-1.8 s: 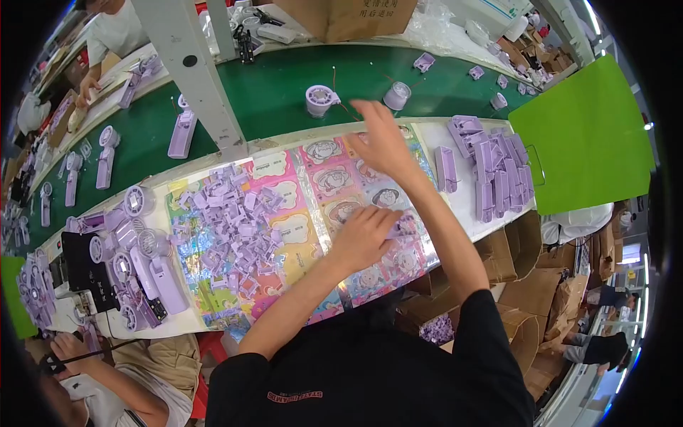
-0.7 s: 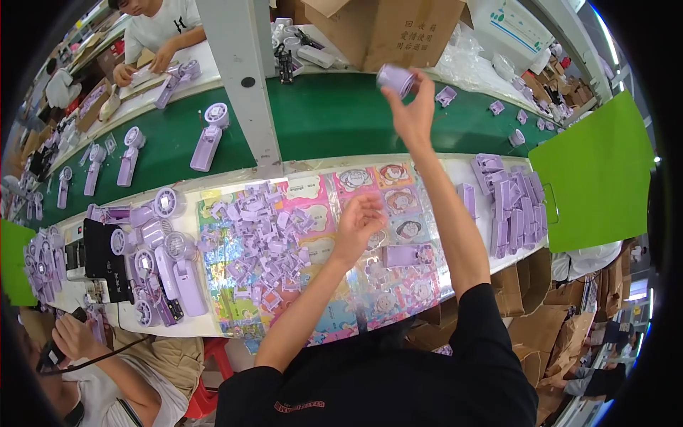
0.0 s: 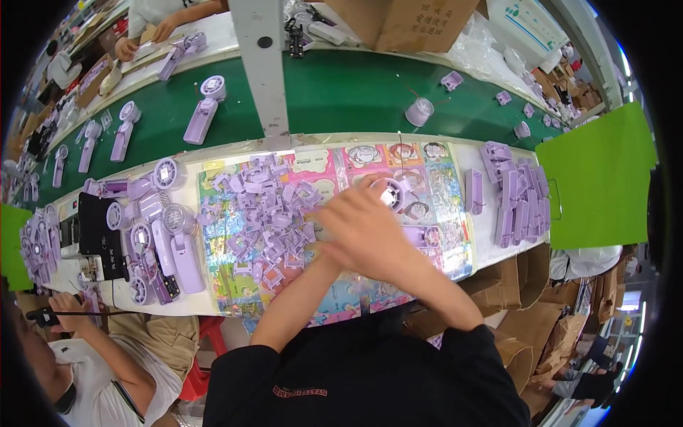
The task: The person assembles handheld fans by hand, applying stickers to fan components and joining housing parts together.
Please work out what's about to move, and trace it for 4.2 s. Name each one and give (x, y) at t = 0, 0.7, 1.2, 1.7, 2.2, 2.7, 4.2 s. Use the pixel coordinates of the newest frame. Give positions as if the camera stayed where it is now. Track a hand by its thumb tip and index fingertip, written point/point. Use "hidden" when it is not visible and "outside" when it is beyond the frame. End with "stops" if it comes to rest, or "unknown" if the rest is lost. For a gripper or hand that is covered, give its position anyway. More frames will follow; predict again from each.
purple round fan head: (387, 194) (377, 197) (376, 201) (386, 205) (383, 221) (379, 232) (451, 260)
purple fan handle shell: (423, 237) (423, 237) (423, 237) (423, 237) (423, 237) hidden (403, 255)
small purple hinge clip: hidden (417, 182) (412, 201) (415, 187) (404, 200) (400, 210) (435, 257)
left hand: (388, 208)/(388, 184) (367, 177)/(388, 183) (365, 179)/(387, 187) (378, 190)/(390, 180) (385, 198)/(387, 196) (375, 206)/(379, 210) (395, 269)/(407, 239)
right hand: (326, 242)/(324, 220) (412, 199)/(419, 163) (405, 212)/(402, 195) (409, 197)/(406, 168) (396, 210)/(399, 196) (390, 219)/(392, 209) (435, 269)/(445, 234)

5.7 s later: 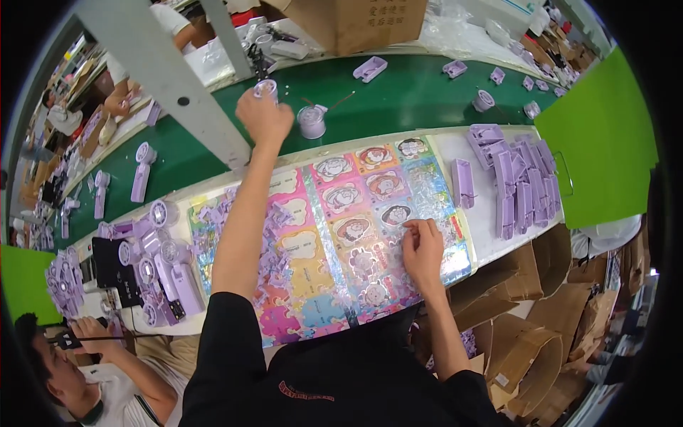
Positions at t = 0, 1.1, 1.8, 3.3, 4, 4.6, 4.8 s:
purple round fan head: (266, 92) (242, 103) stops
purple round fan head: (312, 122) (347, 247) (363, 273) (388, 207) (438, 222) (421, 230) (414, 221)
purple fan handle shell: (369, 69) (369, 69) (369, 69) (383, 125) (377, 204) (379, 219) (374, 221)
small purple hinge clip: hidden (380, 233) (389, 261) (408, 184) (434, 213) (400, 223) (392, 223)
left hand: (282, 103)/(266, 83) (351, 244)/(351, 217) (371, 258)/(373, 255) (343, 151)/(323, 119) (336, 210)/(366, 188) (370, 236)/(373, 203) (373, 242)/(378, 210)
right hand: (406, 234)/(406, 224) (379, 239)/(380, 220) (380, 269)/(380, 253) (412, 179)/(408, 186) (427, 240)/(432, 216) (411, 242)/(411, 214) (407, 237)/(400, 212)

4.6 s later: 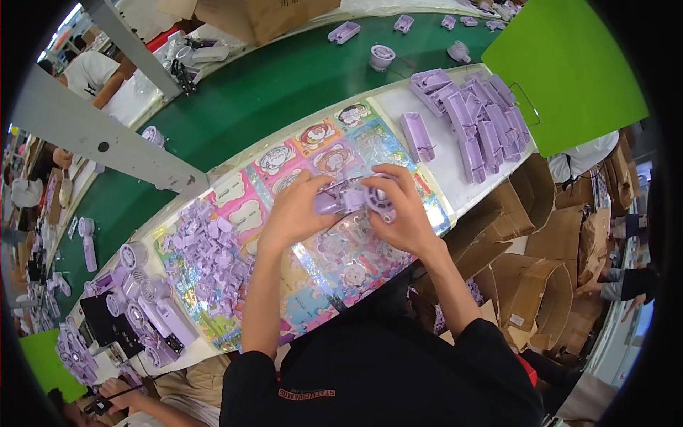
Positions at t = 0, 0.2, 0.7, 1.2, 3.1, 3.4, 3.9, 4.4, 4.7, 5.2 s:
purple round fan head: (381, 199) (370, 191) (361, 188) (340, 151) (222, 96) (201, 104) stops
purple fan handle shell: (330, 200) (326, 203) (319, 198) (301, 186) (233, 131) (209, 139) stops
purple round fan head: (381, 58) (381, 58) (381, 58) (381, 58) (381, 58) (381, 58) (349, 86) (353, 185) (350, 190) (342, 193)
small purple hinge clip: (354, 197) (347, 198) (341, 194) (318, 169) (229, 111) (205, 121) stops
small purple hinge clip: hidden hidden hidden hidden hidden (284, 214) (355, 195) (382, 193) (361, 202) (365, 192)
left hand: (333, 217)/(329, 182) (338, 222)/(336, 188) (340, 209)/(337, 186) (318, 182)/(313, 163) (212, 108)/(191, 105) (324, 83)/(324, 50) (342, 106)/(334, 78) (342, 202)/(353, 174) (345, 208)/(357, 176) (358, 204)/(349, 176)
right hand: (377, 212)/(367, 183) (371, 208)/(355, 184) (374, 204)/(348, 184) (364, 180)/(370, 148) (259, 246)/(261, 238) (298, 217)/(298, 212) (359, 207)/(367, 190) (377, 203)/(388, 184) (360, 214)/(366, 192) (361, 197)/(360, 182)

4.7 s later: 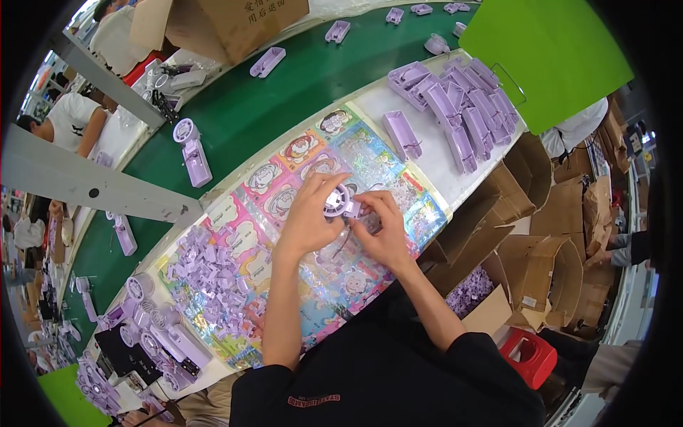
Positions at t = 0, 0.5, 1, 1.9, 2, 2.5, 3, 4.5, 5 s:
purple round fan head: (336, 201) (328, 205) (309, 198) (313, 156) (316, 157) (339, 167) (361, 185) (337, 231) (236, 105)
purple fan handle shell: (267, 62) (267, 62) (267, 62) (247, 70) (250, 73) (263, 167) (301, 227) (300, 241) (232, 149)
small purple hinge clip: (353, 208) (356, 197) (339, 186) (315, 145) (318, 145) (331, 152) (344, 169) (318, 230) (234, 126)
left hand: (338, 216)/(346, 183) (349, 211)/(337, 184) (332, 190)/(326, 184) (237, 93)/(220, 74) (240, 96)/(227, 77) (277, 195)/(256, 160) (287, 229)/(304, 199) (323, 245)/(315, 224) (233, 131)/(228, 138)
right hand: (354, 220)/(357, 197) (352, 202)/(350, 188) (337, 194)/(338, 177) (317, 143)/(313, 137) (319, 142)/(315, 137) (335, 138)/(336, 133) (363, 201)/(360, 170) (364, 234)/(327, 237) (349, 175)/(345, 162)

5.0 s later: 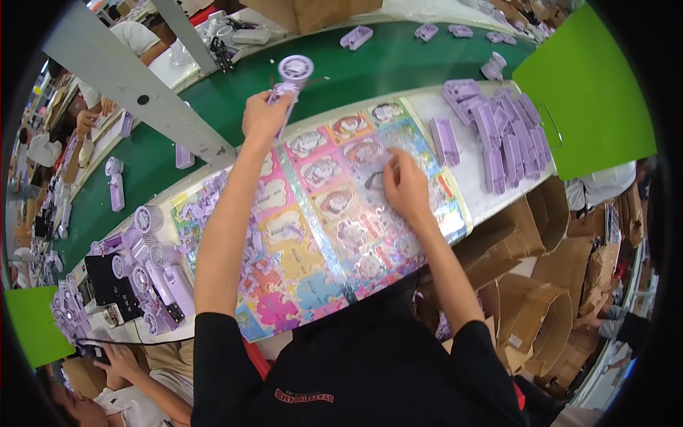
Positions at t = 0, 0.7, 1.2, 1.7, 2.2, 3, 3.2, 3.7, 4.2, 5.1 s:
purple round fan head: (296, 69) (244, 77) (175, 114) stops
purple fan handle shell: (280, 110) (245, 110) (159, 173) stops
small purple hinge clip: (287, 89) (245, 94) (239, 98) stops
pile of small purple clips: (208, 208) (208, 208) (208, 208) (221, 227) (227, 214) (222, 222) stops
left hand: (285, 93)/(278, 99) (247, 93)/(230, 100) (294, 183)/(288, 159) (269, 276)/(211, 259) (261, 253)/(230, 237) (228, 295)/(211, 289) (226, 290)/(221, 289) (223, 296)/(220, 294) (232, 299)/(225, 297) (227, 285)/(225, 280)
right hand: (386, 165)/(386, 152) (382, 167)/(383, 158) (282, 255)/(270, 195) (264, 242)/(242, 185) (266, 225)/(257, 193) (268, 213)/(269, 196) stops

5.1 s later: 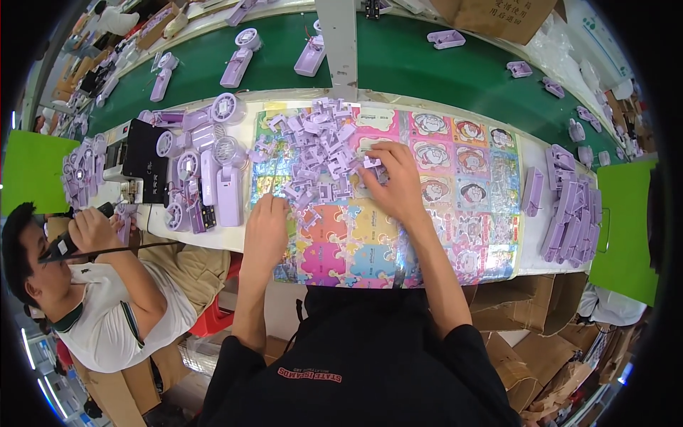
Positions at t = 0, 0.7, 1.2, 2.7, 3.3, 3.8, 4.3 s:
purple fan handle shell: (445, 39) (445, 39) (445, 39) (445, 39) (421, 24) (480, 42) (530, 91)
purple fan handle shell: (519, 69) (519, 69) (519, 69) (519, 69) (519, 69) (514, 58) (545, 103)
left hand: (281, 212)/(281, 207) (234, 215)/(237, 208) (263, 229)/(257, 229) (234, 74)/(225, 74) (391, 35)/(398, 19) (473, 47)/(459, 42) (520, 98)/(528, 82)

